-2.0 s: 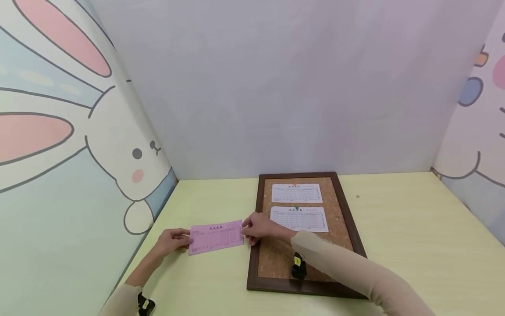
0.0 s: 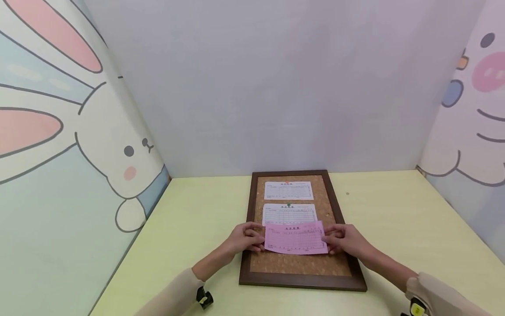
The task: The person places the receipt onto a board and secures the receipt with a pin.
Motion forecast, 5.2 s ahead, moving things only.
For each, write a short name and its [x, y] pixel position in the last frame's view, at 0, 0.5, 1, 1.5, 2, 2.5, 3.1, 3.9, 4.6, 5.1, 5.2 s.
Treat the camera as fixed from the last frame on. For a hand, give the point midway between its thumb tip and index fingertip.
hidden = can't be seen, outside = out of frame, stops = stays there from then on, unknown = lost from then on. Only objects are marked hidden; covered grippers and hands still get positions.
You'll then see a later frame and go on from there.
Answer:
small push pin: [347, 193] [347, 193] [347, 193] [347, 193] [346, 192] [346, 191] [347, 191] [320, 221] [321, 219] [319, 220] [315, 220]
left hand: [263, 236] [267, 245] [267, 249] stops
right hand: [323, 240] [323, 243] [324, 238] [320, 248] [336, 205] [352, 193] [351, 195] [324, 223] [325, 222] [322, 223] [318, 224]

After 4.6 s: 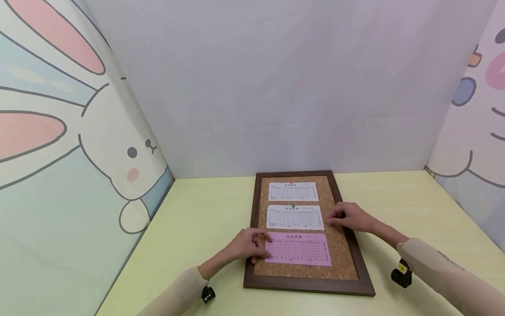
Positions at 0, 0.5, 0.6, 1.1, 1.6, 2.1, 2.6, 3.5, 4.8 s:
small push pin: [327, 222] [325, 223] [321, 223] [302, 236] stops
right hand: [331, 224] [328, 226] [324, 227] [305, 239] stops

